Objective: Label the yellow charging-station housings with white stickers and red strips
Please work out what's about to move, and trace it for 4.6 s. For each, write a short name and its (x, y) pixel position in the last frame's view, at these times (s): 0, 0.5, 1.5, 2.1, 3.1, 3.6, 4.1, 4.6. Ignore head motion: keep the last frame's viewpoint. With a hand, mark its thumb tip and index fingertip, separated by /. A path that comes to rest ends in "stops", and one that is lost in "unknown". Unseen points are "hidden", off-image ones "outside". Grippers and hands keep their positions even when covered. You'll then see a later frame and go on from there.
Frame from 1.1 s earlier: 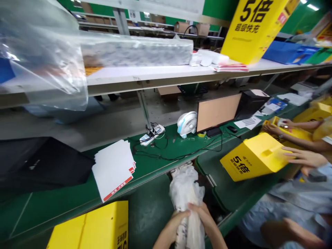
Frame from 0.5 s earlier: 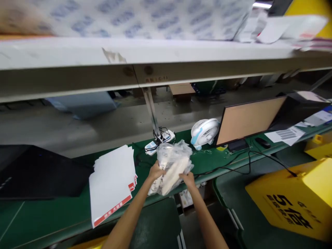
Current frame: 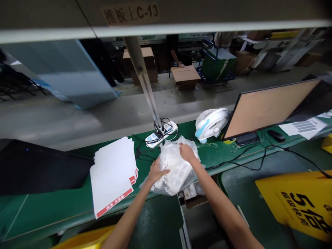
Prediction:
clear plastic bag of sticker sheets: (175, 167) (178, 168) (174, 170) (173, 171) (171, 162) (185, 155) stops
stack of long white sticker sheets: hidden hidden hidden hidden (226, 162) outside hidden hidden
left hand: (167, 167)/(160, 157) (162, 175)/(160, 161) (182, 187)/(181, 172) (182, 186)/(177, 175) (184, 170)/(181, 160) outside unknown
right hand: (177, 151)/(179, 147) (193, 157)/(196, 152) unknown

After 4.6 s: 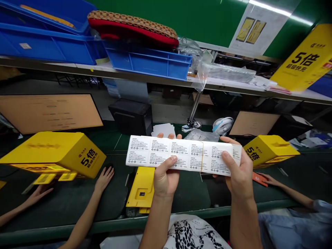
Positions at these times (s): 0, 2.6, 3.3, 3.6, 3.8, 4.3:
stack of long white sticker sheets: (184, 155) (77, 221) (78, 219) (74, 225) (76, 230) outside
left hand: (177, 155)/(158, 135) (47, 233)/(55, 226) (53, 229)/(60, 223) unknown
right hand: (222, 152)/(223, 140) (89, 213)/(95, 206) (88, 214)/(92, 207) (89, 216)/(94, 209) (90, 228)/(97, 218) (103, 243)/(104, 243)

